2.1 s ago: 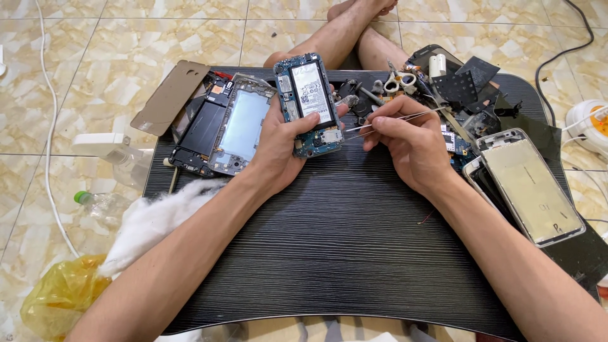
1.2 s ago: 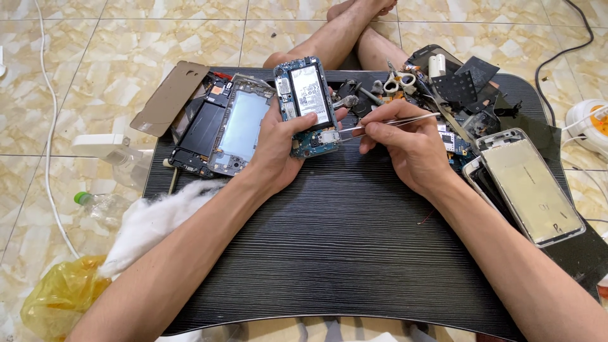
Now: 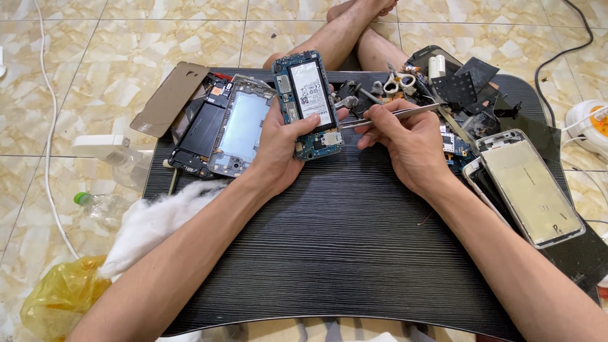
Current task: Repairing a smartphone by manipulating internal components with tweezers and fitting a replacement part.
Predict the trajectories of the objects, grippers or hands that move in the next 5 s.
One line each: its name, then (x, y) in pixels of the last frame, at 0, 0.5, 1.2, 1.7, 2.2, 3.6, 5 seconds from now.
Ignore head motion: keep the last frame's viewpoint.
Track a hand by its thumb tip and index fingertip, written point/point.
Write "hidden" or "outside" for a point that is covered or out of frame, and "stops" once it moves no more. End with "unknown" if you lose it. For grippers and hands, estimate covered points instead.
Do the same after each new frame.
opened smartphone chassis with battery and circuit board: (308, 105) (308, 105) (311, 107) (313, 109) (317, 114) (319, 117) (327, 120)
metal tweezers: (392, 116) (393, 116) (395, 114) (400, 111) (398, 110) (398, 112) (406, 103)
left hand: (322, 120)/(309, 89) (323, 118)/(310, 88) (328, 119)/(313, 89) (327, 119)/(315, 90) (327, 125)/(323, 97) (339, 126)/(326, 97) (348, 137)/(331, 100)
right hand: (371, 107)/(367, 115) (374, 102)/(367, 118) (377, 100)/(370, 118) (388, 94)/(377, 108) (379, 102)/(375, 102) (383, 100)/(377, 106) (400, 88)/(388, 91)

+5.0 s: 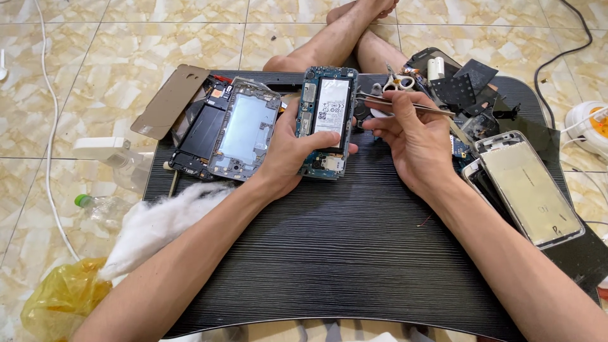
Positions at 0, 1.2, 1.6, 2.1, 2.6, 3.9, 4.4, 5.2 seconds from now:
opened smartphone chassis with battery and circuit board: (326, 122) (325, 123) (327, 123) (325, 123) (326, 121) (327, 142) stops
right hand: (399, 90)/(387, 93) (385, 100)/(382, 94) (387, 98)/(384, 91) (386, 98)/(381, 95) (390, 96)/(384, 93) (390, 99)/(385, 91) (388, 100)/(383, 92) (377, 105)/(375, 97)

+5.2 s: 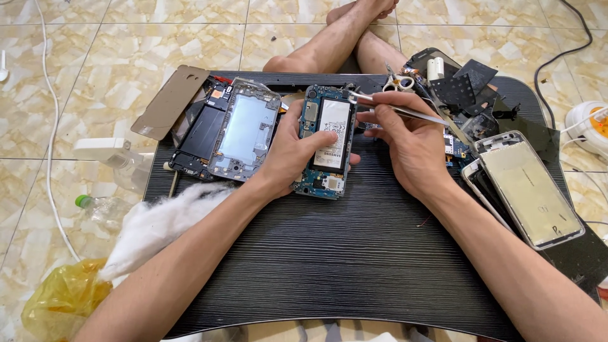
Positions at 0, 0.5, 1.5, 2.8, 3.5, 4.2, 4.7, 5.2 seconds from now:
opened smartphone chassis with battery and circuit board: (326, 142) (325, 141) (327, 142) (318, 125) (313, 131) (316, 131) (317, 135) (319, 135)
metal tweezers: (399, 108) (397, 109) (395, 117) hidden hidden (428, 110) (391, 118) (383, 126)
left hand: (342, 138)/(332, 108) (343, 139)/(333, 107) (346, 140)/(335, 107) (305, 94)/(324, 89) (297, 94)/(345, 99) (284, 89)/(340, 97) (294, 93)/(345, 103) (297, 96)/(339, 107)
right hand: (376, 106)/(375, 97) (376, 106)/(372, 96) (367, 111)/(366, 100) (341, 136)/(347, 137) (349, 133)/(350, 135) (435, 97)/(398, 103) (355, 118)/(361, 111) (349, 126)/(358, 122)

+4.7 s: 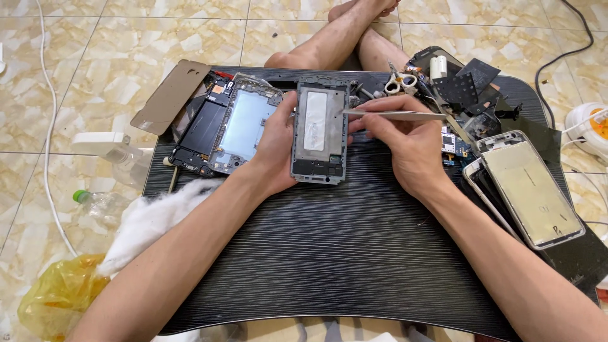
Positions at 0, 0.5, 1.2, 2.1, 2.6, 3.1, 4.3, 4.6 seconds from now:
opened smartphone chassis with battery and circuit board: (320, 131) (322, 132) (323, 131) (304, 115) (308, 122) (287, 109) (337, 154) (318, 138)
metal tweezers: (395, 115) (389, 124) (387, 119) (369, 142) (406, 122) hidden (405, 108) (405, 108)
left hand: (297, 88)/(349, 100) (300, 92)/(343, 103) (306, 85)/(344, 99) (315, 95)/(314, 86) (311, 94)/(331, 90) (286, 82)/(301, 75) (357, 142)/(334, 116) (330, 123)/(308, 102)
right hand: (359, 115)/(366, 108) (353, 123)/(361, 119) (352, 121)/(358, 112) (373, 137)/(354, 122) (408, 126)/(397, 96) (387, 126)/(377, 110) (372, 127)/(358, 124) (360, 141)/(345, 137)

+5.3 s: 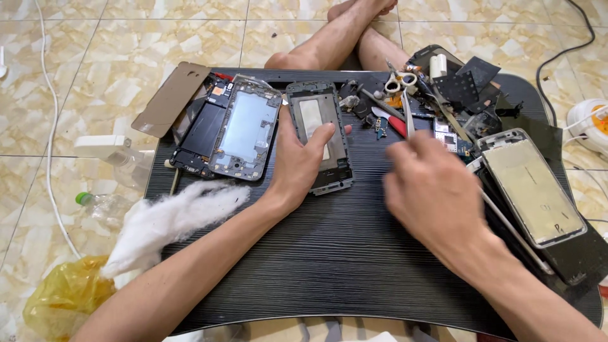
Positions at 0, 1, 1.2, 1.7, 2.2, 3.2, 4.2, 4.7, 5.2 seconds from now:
opened smartphone chassis with battery and circuit board: (319, 138) (323, 135) (324, 134) (329, 139) (329, 141) (337, 140) (341, 140) stops
small dark scraper blade: hidden hidden (377, 132) (361, 126) hidden hidden hidden hidden hidden
left hand: (337, 123)/(305, 94) (323, 100)/(327, 92) (337, 114)/(330, 96) (353, 131)/(326, 94) (340, 118)/(337, 93) (324, 118)/(334, 89) (326, 122)/(335, 97) stops
right hand: (401, 170)/(392, 156) (383, 144)/(365, 143) (391, 127)/(379, 125) (366, 125)/(364, 118) (353, 136)/(343, 132) (362, 143)/(352, 139) (369, 126)/(358, 123) stops

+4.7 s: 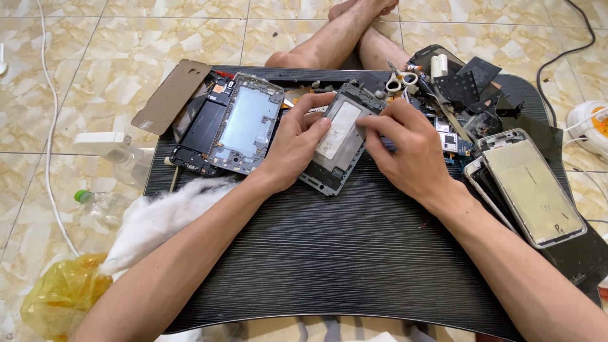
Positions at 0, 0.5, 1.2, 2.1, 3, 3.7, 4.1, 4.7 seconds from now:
right hand: (370, 125)/(360, 120) (367, 125)/(359, 123) (359, 132)/(353, 129) (365, 126)/(357, 124) (348, 149)/(341, 149) (352, 141)/(347, 139) (354, 136)/(350, 135) (352, 142)/(346, 141)

